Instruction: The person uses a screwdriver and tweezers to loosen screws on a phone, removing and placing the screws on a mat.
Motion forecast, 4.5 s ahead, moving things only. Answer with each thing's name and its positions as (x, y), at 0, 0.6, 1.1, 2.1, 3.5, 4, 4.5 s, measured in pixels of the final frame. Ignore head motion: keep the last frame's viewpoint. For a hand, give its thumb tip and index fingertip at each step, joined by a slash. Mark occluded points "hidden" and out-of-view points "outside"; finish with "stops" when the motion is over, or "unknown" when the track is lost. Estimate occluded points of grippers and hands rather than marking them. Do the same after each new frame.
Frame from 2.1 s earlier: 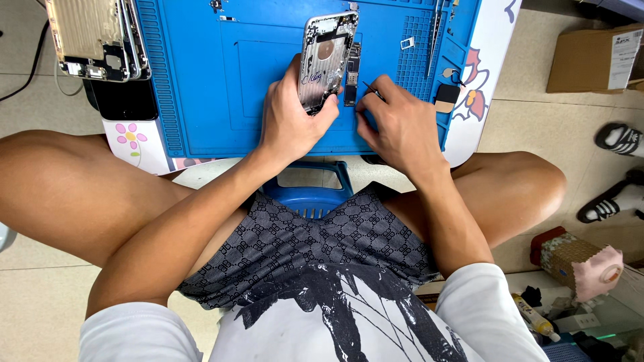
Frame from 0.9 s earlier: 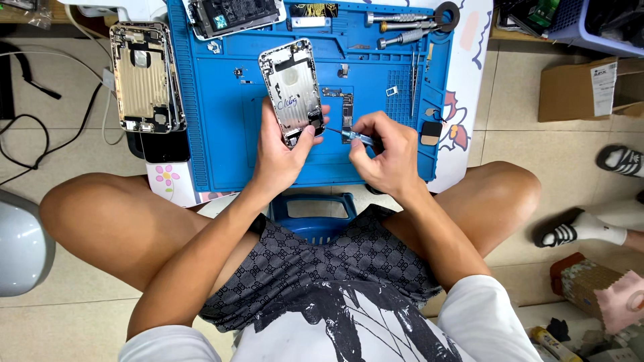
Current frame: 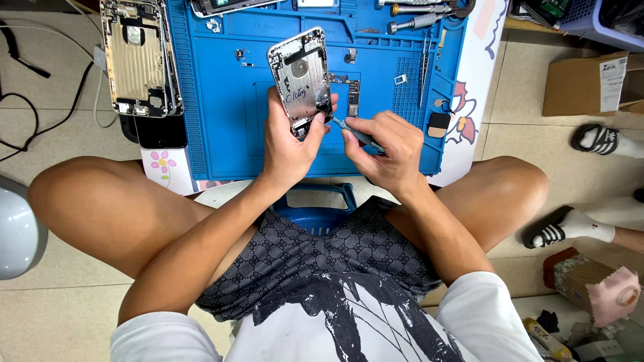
silver phone housing: (301, 82) (317, 84) (315, 83) (314, 84) (313, 92) (311, 100) (312, 107)
left hand: (322, 116)/(306, 89) (318, 117)/(305, 95) (322, 117)/(307, 92) (320, 117)/(306, 93) (311, 118)/(335, 107) (297, 110)/(336, 100) (298, 117)/(336, 107)
right hand: (345, 127)/(343, 122) (345, 129)/(350, 135) (352, 125)/(360, 141) (352, 125)/(363, 142) (350, 128)/(346, 128) (348, 133)/(347, 144) (345, 139)/(343, 139)

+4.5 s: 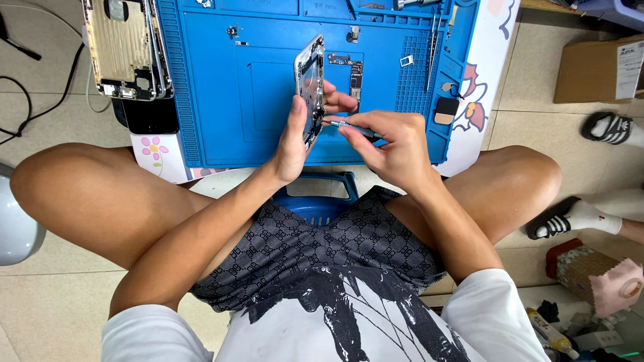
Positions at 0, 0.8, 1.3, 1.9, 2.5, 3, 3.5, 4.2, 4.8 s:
silver phone housing: (310, 90) (299, 77) (306, 78) (289, 73) (290, 82) (282, 114) (284, 106) stops
blue precision screwdriver: (352, 128) (351, 121) (353, 125) (384, 111) (381, 105) (348, 109) (352, 80) (376, 86) (355, 79)
left hand: (294, 102)/(336, 91) (287, 92)/(328, 75) (297, 96)/(332, 79) (270, 83)/(325, 63) (290, 89)/(331, 62) (292, 140)/(282, 76) (291, 127)/(292, 78) (299, 128)/(308, 85) (299, 129)/(308, 94)
right hand: (345, 125)/(343, 126) (343, 119)/(348, 120) (337, 122)/(344, 118) (368, 105)/(370, 105) (351, 107)/(351, 118) (333, 111)/(333, 120) (361, 92)/(365, 73) (359, 90)/(372, 82) (350, 86)/(373, 65)

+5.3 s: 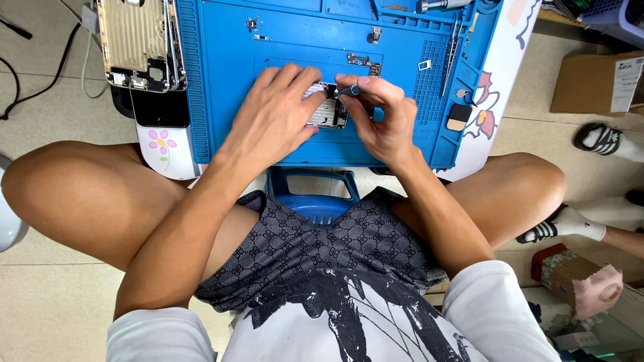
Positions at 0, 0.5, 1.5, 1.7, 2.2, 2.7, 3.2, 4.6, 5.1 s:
blue precision screwdriver: (350, 90) (350, 90) (334, 91) (335, 91) (337, 91) (339, 91) (330, 97) stops
left hand: (315, 127)/(317, 95) (315, 128)/(317, 96) (321, 131)/(318, 94) (329, 108)/(342, 84) (342, 91)/(337, 94) (350, 99)/(343, 82) (355, 85)/(316, 98) (341, 101)/(337, 102) (354, 90)/(322, 89)
right hand: (345, 97)/(361, 83) (345, 96)/(361, 82) (332, 95)/(351, 96) (326, 107)/(336, 102) (345, 88)/(346, 88) (348, 87)/(345, 88) (345, 86)/(341, 90) (347, 88)/(343, 91) (341, 94)/(336, 98)

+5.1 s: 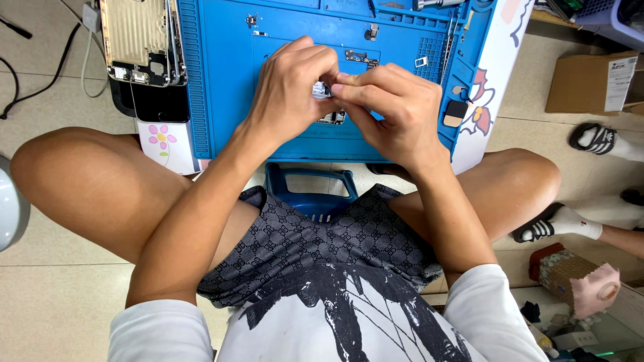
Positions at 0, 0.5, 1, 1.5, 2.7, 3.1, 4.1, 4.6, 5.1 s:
left hand: (353, 86)/(321, 84) (351, 104)/(340, 85) (335, 88)/(321, 94) (353, 97)/(344, 89) (342, 99)/(340, 94) (343, 128)/(350, 61) (314, 124)/(310, 85) stops
right hand: (340, 88)/(335, 91) (347, 82)/(358, 80) (325, 79)/(335, 77) (337, 87)/(352, 86) (338, 86)/(354, 83) (343, 82)/(350, 83) (332, 94)/(360, 95) (333, 92)/(376, 100) (335, 93)/(378, 100)

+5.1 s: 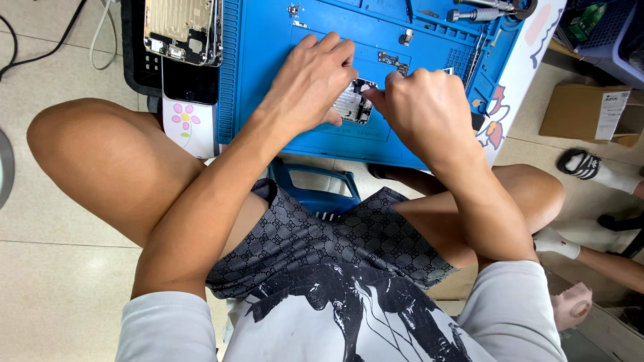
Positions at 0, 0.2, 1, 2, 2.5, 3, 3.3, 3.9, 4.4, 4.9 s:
silver phone housing: (333, 94) (334, 93) (334, 94) (334, 93) (336, 95) (365, 97) (388, 121) (389, 134) stops
blue precision screwdriver: (367, 92) (367, 92) hidden hidden (414, 84) (448, 91) (437, 119) (439, 140) (439, 142) (421, 150)
left hand: (337, 120)/(340, 79) (336, 119)/(339, 81) (337, 120)/(341, 79) (337, 121)/(340, 77) (337, 123)/(343, 75) (381, 94)/(351, 82) (395, 106)/(406, 99) (389, 126)/(401, 121) (390, 124)/(403, 123) (389, 127)/(413, 107)
right hand: (365, 93)/(408, 104) (379, 93)/(395, 97) (363, 84)/(407, 98) (366, 92)/(405, 99) (402, 81)/(413, 82) (440, 89)/(442, 81) (428, 120)/(431, 111) (428, 137)/(437, 130) (431, 139)/(438, 132) (418, 151)/(433, 150)

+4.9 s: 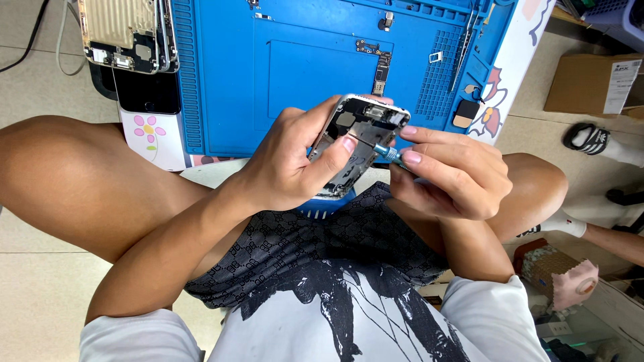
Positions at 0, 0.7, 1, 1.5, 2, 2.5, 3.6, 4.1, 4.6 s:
silver phone housing: (354, 147) (349, 112) (348, 111) (351, 113) (350, 113) (338, 96) (341, 89) (346, 95) (351, 99)
blue precision screwdriver: (396, 158) (387, 147) (388, 151) (389, 153) (390, 152) (369, 138) (382, 137) stops
left hand: (355, 137)/(384, 111) (348, 114)/(360, 72) (349, 114)/(363, 73) (352, 117)/(372, 79) (350, 117)/(370, 79) (331, 108)/(347, 61) (334, 99)/(351, 59) (340, 103)/(358, 66) (347, 107)/(365, 71)
right hand: (394, 159)/(408, 158) (380, 142)/(383, 133) (378, 146)/(381, 137) (383, 146)/(386, 141) (381, 145)/(383, 139) (383, 131)/(365, 164) (361, 141)/(384, 112) (374, 139)/(375, 122) (379, 129)/(373, 125)

